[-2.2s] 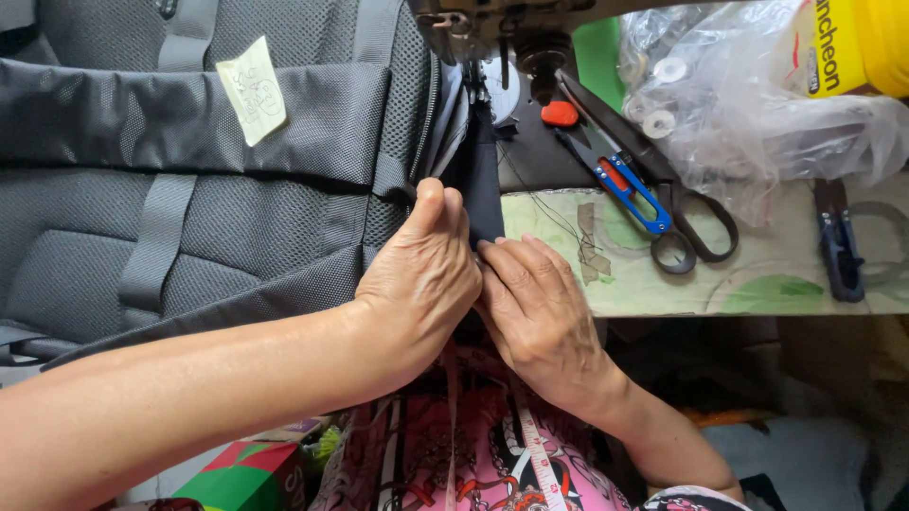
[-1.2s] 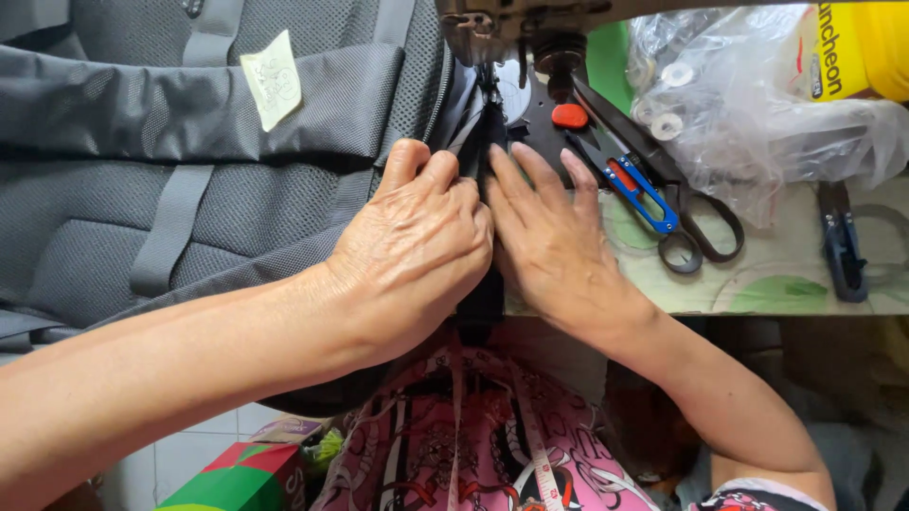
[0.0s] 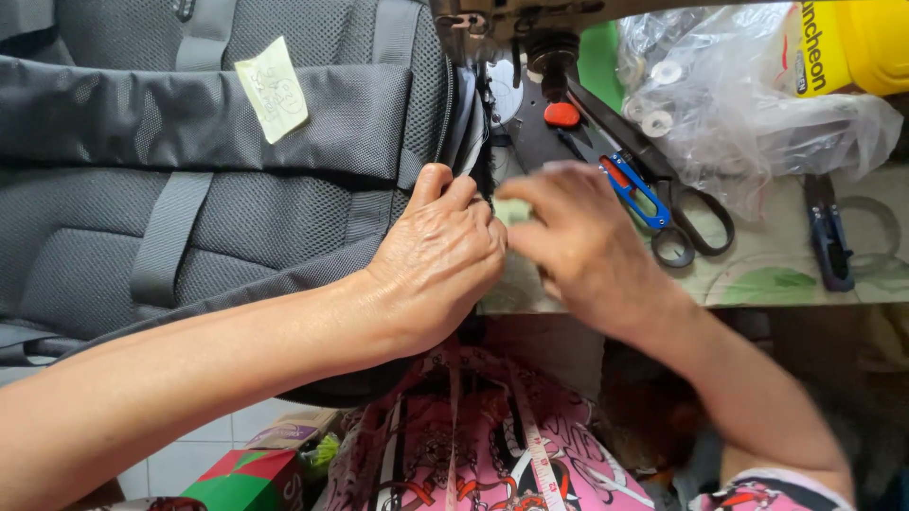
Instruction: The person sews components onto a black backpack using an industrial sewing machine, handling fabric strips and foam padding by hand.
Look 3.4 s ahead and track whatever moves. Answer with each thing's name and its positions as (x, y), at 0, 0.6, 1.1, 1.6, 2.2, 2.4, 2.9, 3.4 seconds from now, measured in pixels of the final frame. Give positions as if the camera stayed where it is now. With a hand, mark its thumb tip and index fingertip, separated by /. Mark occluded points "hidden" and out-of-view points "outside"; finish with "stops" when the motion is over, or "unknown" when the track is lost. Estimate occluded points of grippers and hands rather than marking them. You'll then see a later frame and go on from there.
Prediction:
black backpack: (227, 185) (203, 183) (198, 181) (205, 159) (211, 139) (213, 145) (220, 150) (222, 150)
dark navy fabric strip: (483, 168) (470, 175) (451, 257) (450, 227) (443, 199) (442, 198) (455, 206) (450, 202)
left hand: (486, 248)/(472, 256) (489, 250)/(481, 252) (505, 203)/(451, 213) (476, 201)/(421, 152) (428, 164)/(410, 140) (434, 159)/(412, 139) (442, 160)/(417, 140) (442, 157)/(417, 140)
right hand: (534, 245)/(519, 229) (485, 159)/(461, 151) (501, 169)/(482, 164) (501, 166)/(474, 147) (501, 154)/(469, 142) (505, 150)/(470, 142) (523, 157)/(484, 136) (507, 150)/(476, 132)

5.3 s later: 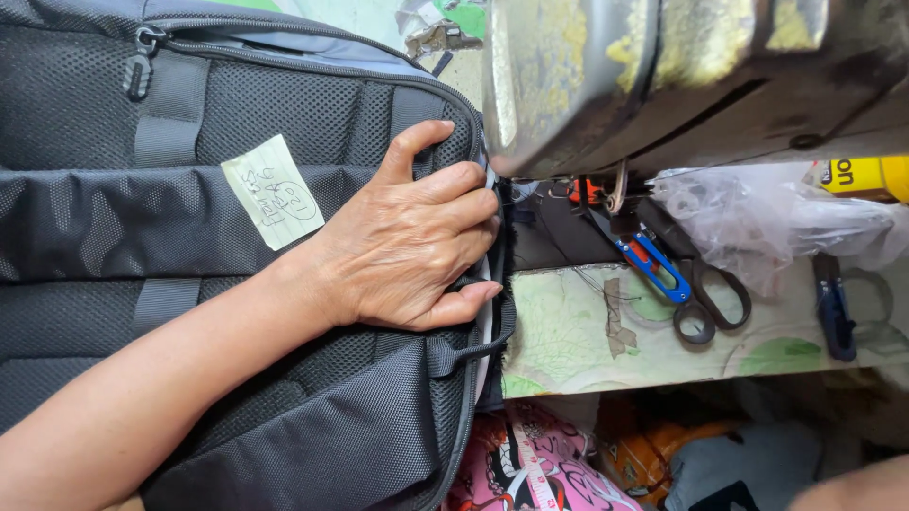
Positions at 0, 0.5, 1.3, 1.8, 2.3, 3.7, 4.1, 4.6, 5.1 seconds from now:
black backpack: (234, 281) (234, 279) (232, 282) (237, 283) (248, 283) (260, 270) (270, 269) (266, 265) (263, 265)
dark navy fabric strip: (500, 315) (502, 313) (502, 316) (513, 311) stops
left hand: (501, 287)/(469, 238) (508, 287)/(460, 250) (509, 284)/(476, 246) (516, 273)/(486, 236) (530, 275)/(494, 242) (522, 273)/(477, 245) (522, 275)/(474, 243) stops
right hand: (856, 355)/(790, 294) (560, 241)/(510, 196) (561, 227)/(514, 182) (564, 226)/(524, 181) (565, 221)/(523, 191) (571, 248)/(526, 198) (573, 227)/(522, 198) (572, 225)/(520, 192) (584, 231)/(519, 192)

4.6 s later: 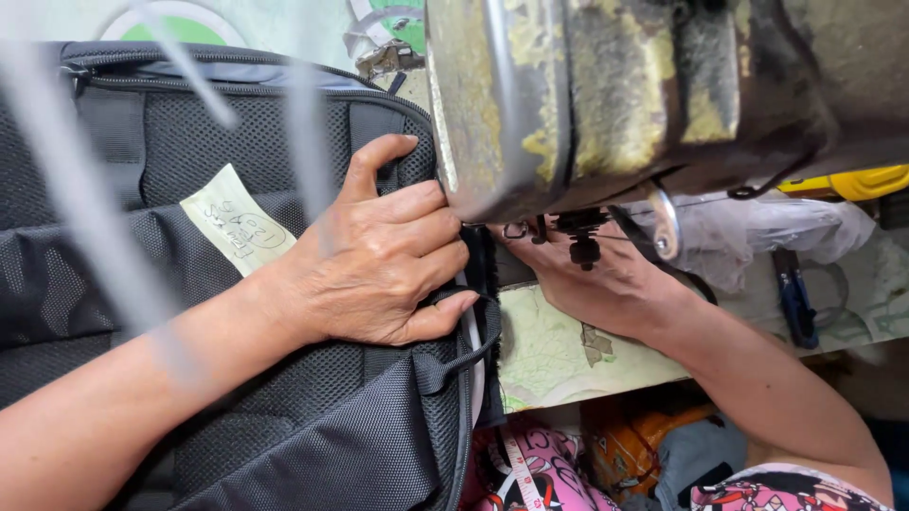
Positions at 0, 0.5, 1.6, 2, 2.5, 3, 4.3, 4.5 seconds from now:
black backpack: (213, 312) (210, 312) (198, 314) (192, 312) (200, 298) (193, 295) (197, 336) (199, 339)
dark navy fabric strip: (489, 329) (488, 328) (485, 330) (486, 323) (479, 325) (475, 329) (505, 381) (505, 381)
left hand: (480, 292)/(431, 266) (479, 290)/(431, 261) (483, 279)/(432, 259) (475, 282)/(508, 226) (478, 264)/(424, 238) (476, 248)/(421, 228) (475, 263)/(422, 256) (476, 265)/(419, 262)
right hand: (535, 235)/(481, 205) (547, 239)/(480, 206) (522, 257)/(480, 234) (544, 249)/(476, 234) (551, 243)/(476, 226) (551, 240)/(477, 215) (529, 261)/(541, 234) (515, 228)/(501, 215)

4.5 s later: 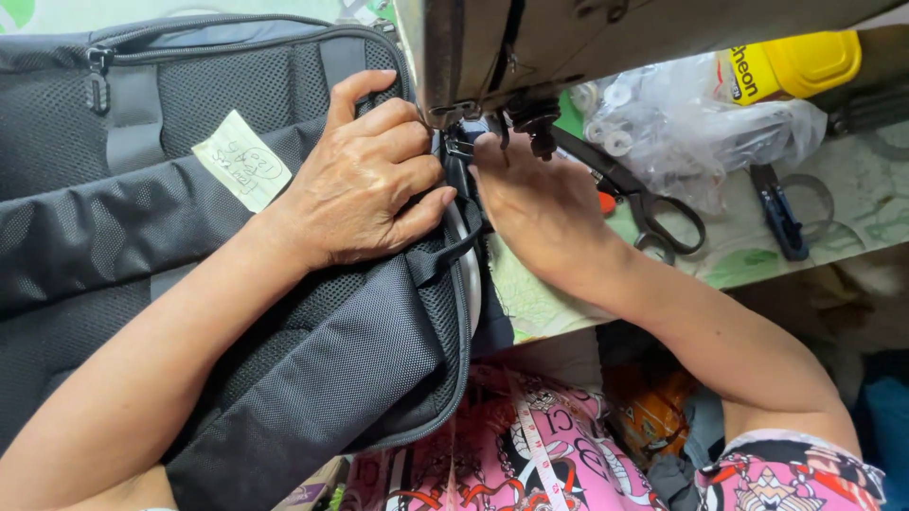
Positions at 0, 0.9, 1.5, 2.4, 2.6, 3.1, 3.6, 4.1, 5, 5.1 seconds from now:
black backpack: (227, 255) (228, 253) (253, 256) (298, 243) (303, 245) (287, 262) (250, 270) (246, 265) (246, 273) (244, 273)
dark navy fabric strip: (490, 277) (490, 277) (490, 277) (498, 285) (496, 285) (476, 308) (482, 304) (480, 292) (483, 270) (487, 267)
blue thread snips: hidden (547, 161) (589, 181) stops
left hand: (457, 185)/(408, 191) (457, 188)/(409, 194) (512, 279)/(473, 232) (492, 301)/(467, 273) (486, 292)/(458, 276) (462, 271)/(435, 271) (465, 252)/(420, 266) (468, 244)/(423, 258) (473, 258)/(441, 277) (508, 329)/(464, 294)
right hand: (497, 168)/(484, 157) (528, 167)/(559, 202) (518, 218)/(493, 193) (504, 343)/(503, 318) (517, 349)/(524, 333) (494, 369)/(504, 354) (438, 400)/(428, 388) (435, 380)/(431, 378) (482, 312)/(473, 287) (493, 316)/(485, 289)

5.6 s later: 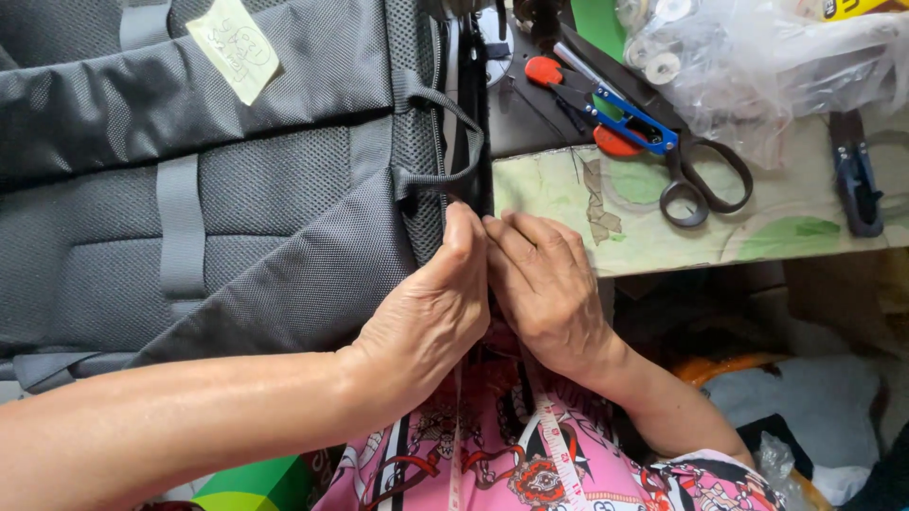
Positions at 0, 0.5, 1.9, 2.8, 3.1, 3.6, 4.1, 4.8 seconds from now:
black backpack: (230, 159) (237, 159) (232, 153) (189, 130) (196, 122) (191, 117) (189, 105) (186, 81)
dark navy fabric strip: (483, 192) (482, 200) (472, 198) (473, 116) (467, 129) (463, 149) (463, 155) (460, 139)
left hand: (466, 286)/(483, 219) (460, 284)/(473, 226) (469, 272)/(471, 238) (465, 179)/(415, 170) (440, 156)/(410, 151) (423, 135)/(393, 141) (423, 113)/(393, 120) (422, 60)/(390, 77)
right hand: (490, 266)/(484, 237) (484, 295)/(472, 265) (482, 189)/(476, 160) (466, 199)/(464, 151) (459, 186)/(460, 145) (456, 187)/(458, 142) (458, 176)/(458, 126) (464, 136)/(453, 87)

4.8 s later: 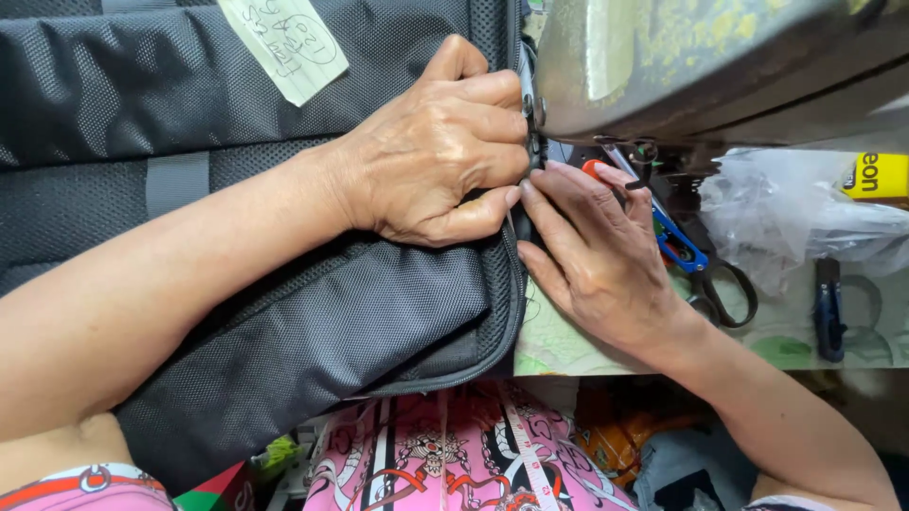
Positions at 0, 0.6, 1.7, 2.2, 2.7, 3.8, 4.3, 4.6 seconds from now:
black backpack: (249, 159) (252, 138) (244, 124) (251, 116) (251, 130) (277, 252) (274, 257) (270, 271)
dark navy fabric strip: (520, 241) (516, 302) (520, 303) (527, 301) (525, 306) (525, 299) (529, 313) (531, 309)
left hand: (528, 187)/(478, 185) (528, 146)/(478, 146) (536, 128)/(481, 129) (531, 105)/(470, 115) (528, 108)/(479, 105) (513, 240)/(523, 238) (510, 287)/(516, 264) (441, 284)/(555, 264)
right hand: (522, 237)/(522, 190) (526, 209)/(536, 169) (553, 227)/(533, 205) (569, 210)/(533, 193) (583, 204)/(537, 180) (574, 218)/(543, 190) (575, 230)/(538, 218) (576, 235)/(541, 224)

